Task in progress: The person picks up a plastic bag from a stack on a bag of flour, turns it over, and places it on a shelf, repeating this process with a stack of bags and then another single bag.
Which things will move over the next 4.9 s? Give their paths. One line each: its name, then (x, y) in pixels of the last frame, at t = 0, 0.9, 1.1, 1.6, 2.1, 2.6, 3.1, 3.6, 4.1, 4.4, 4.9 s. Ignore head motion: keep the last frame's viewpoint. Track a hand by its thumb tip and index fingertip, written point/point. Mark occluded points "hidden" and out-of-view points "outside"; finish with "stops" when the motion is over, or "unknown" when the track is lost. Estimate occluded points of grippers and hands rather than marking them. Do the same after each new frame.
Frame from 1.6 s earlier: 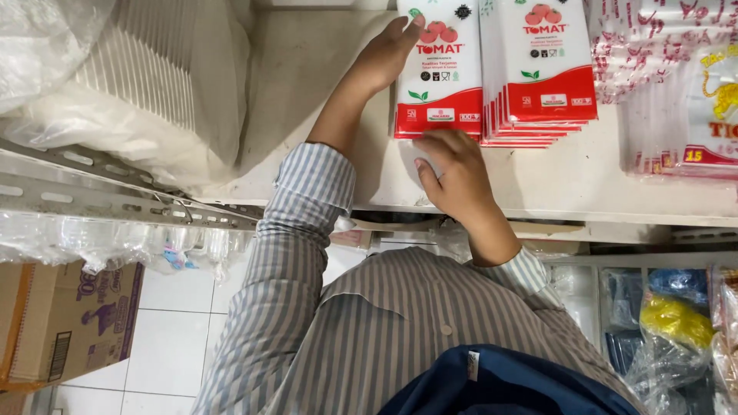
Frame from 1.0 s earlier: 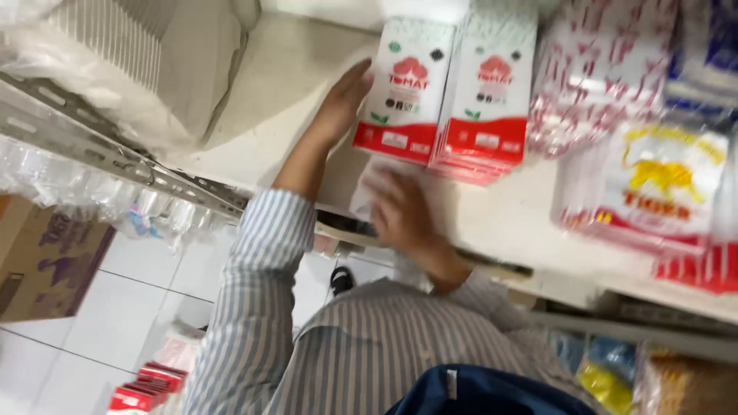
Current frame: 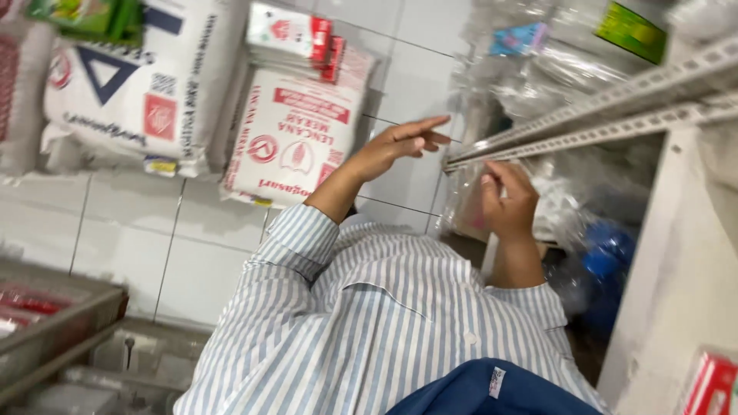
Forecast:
white and red Tomat plastic bag pack: (288, 31) (288, 31) (288, 31) (264, 20) (278, 40) (242, 8) outside (312, 6) (398, 4) (523, 67) (529, 65)
left hand: (425, 144)/(446, 117) (181, 44)/(201, 42) (197, 33)/(215, 38) (230, 56)/(234, 60) (240, 60)/(245, 64) (212, 52)/(232, 61) outside outside (376, 7)/outside (447, 200)/(502, 151) (525, 131)/(585, 77)
right hand: (488, 177)/(487, 161) (267, 33)/(258, 21) (267, 26)/(261, 19) (282, 25)/(290, 5) (296, 42)/(298, 39) (271, 13)/(265, 9) (255, 17)/outside outside (373, 83)/(432, 15) (457, 80)/(508, 19) (536, 112)/(584, 70)

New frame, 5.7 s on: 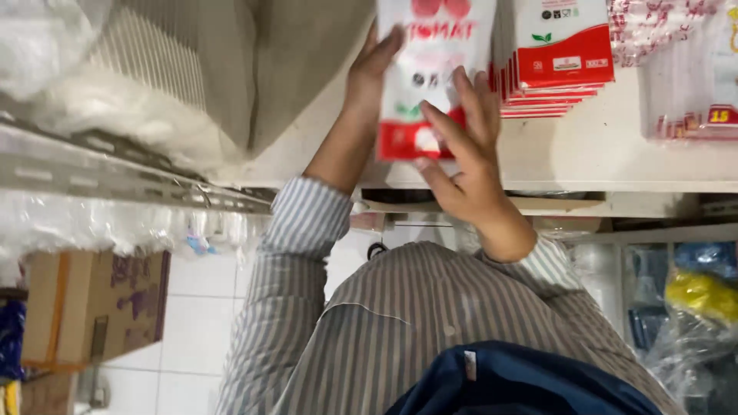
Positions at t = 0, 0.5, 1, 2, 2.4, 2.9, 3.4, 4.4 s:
white and red Tomat plastic bag pack: (434, 52) (484, 8) (456, 44) stops
white and red Tomat plastic bag pack: outside outside outside outside outside outside (204, 406) outside
left hand: (397, 34)/(407, 13) outside (397, 67)/(375, 22) outside outside outside outside outside
right hand: (421, 156)/(427, 108) (456, 107)/(456, 91) (425, 178)/(414, 171) outside outside (216, 409)/(216, 401) (216, 378)/(208, 368) (209, 403)/(212, 399)

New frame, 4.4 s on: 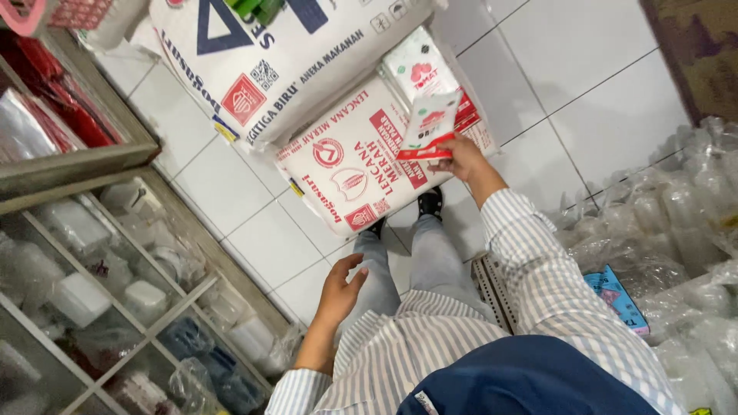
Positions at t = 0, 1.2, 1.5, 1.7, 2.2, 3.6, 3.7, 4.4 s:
white and red Tomat plastic bag pack: (430, 124) outside outside outside outside outside outside outside
left hand: (364, 268)/(361, 255) outside outside outside outside unknown
right hand: (439, 146)/(437, 134) outside outside outside outside outside outside outside

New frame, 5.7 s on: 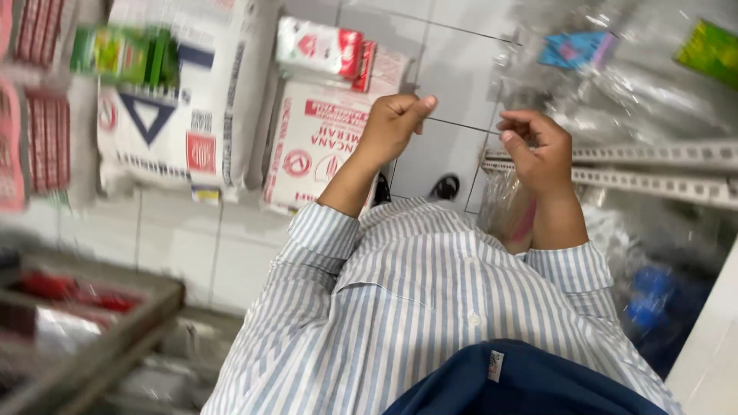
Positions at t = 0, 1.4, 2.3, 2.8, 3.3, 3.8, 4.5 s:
white and red Tomat plastic bag pack: (317, 47) (325, 46) outside outside (378, 23) (531, 91) (721, 251)
left hand: (432, 98)/(416, 128) (349, 124)/(352, 133) (273, 71)/(304, 61) outside (311, 11)/outside (470, 39)/(533, 62) (572, 279)/(634, 251)
right hand: (505, 133)/(503, 114) (343, 64)/(352, 43) (334, 19)/(325, 19) (366, 6)/outside (377, 106)/(384, 51) (482, 100)/(543, 42) (627, 265)/(666, 199)

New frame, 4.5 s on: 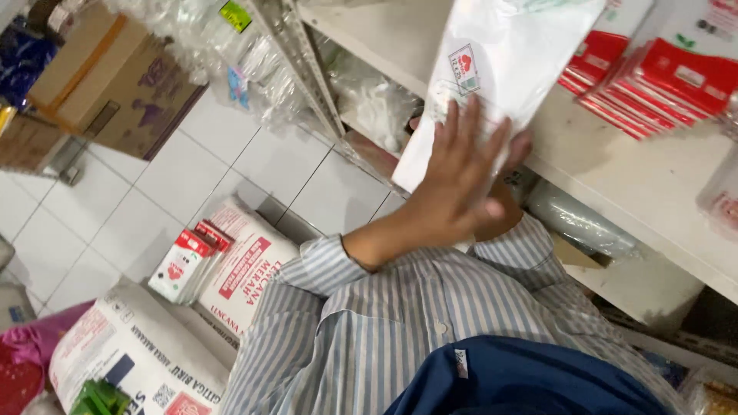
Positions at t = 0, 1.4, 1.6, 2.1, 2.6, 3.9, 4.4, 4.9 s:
white and red Tomat plastic bag pack: (496, 81) outside outside outside outside stops
white and red Tomat plastic bag pack: (181, 265) (181, 265) (181, 265) (181, 265) (181, 265) (181, 265) (181, 265) (208, 281)
left hand: (491, 198)/(494, 131) outside outside outside outside (194, 409)/(191, 393) outside/(172, 412) (249, 395)/(256, 390)
right hand: (502, 144)/(471, 82) outside outside outside (632, 54)/(635, 34) (221, 246)/(204, 246) (187, 274)/(181, 269) (231, 264)/(223, 247)

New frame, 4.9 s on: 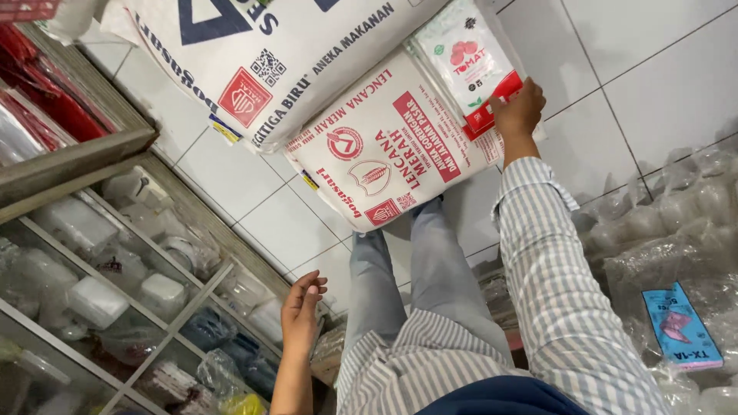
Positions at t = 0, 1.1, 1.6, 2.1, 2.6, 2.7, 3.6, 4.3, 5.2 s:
white and red Tomat plastic bag pack: (470, 63) (390, 216) (316, 360) outside outside outside outside outside outside
left hand: (315, 288)/(318, 274) (275, 332)/(333, 271) outside/(299, 351) outside outside outside outside outside outside
right hand: (490, 103)/(526, 82) (425, 313)/(419, 280) outside outside outside outside outside outside outside

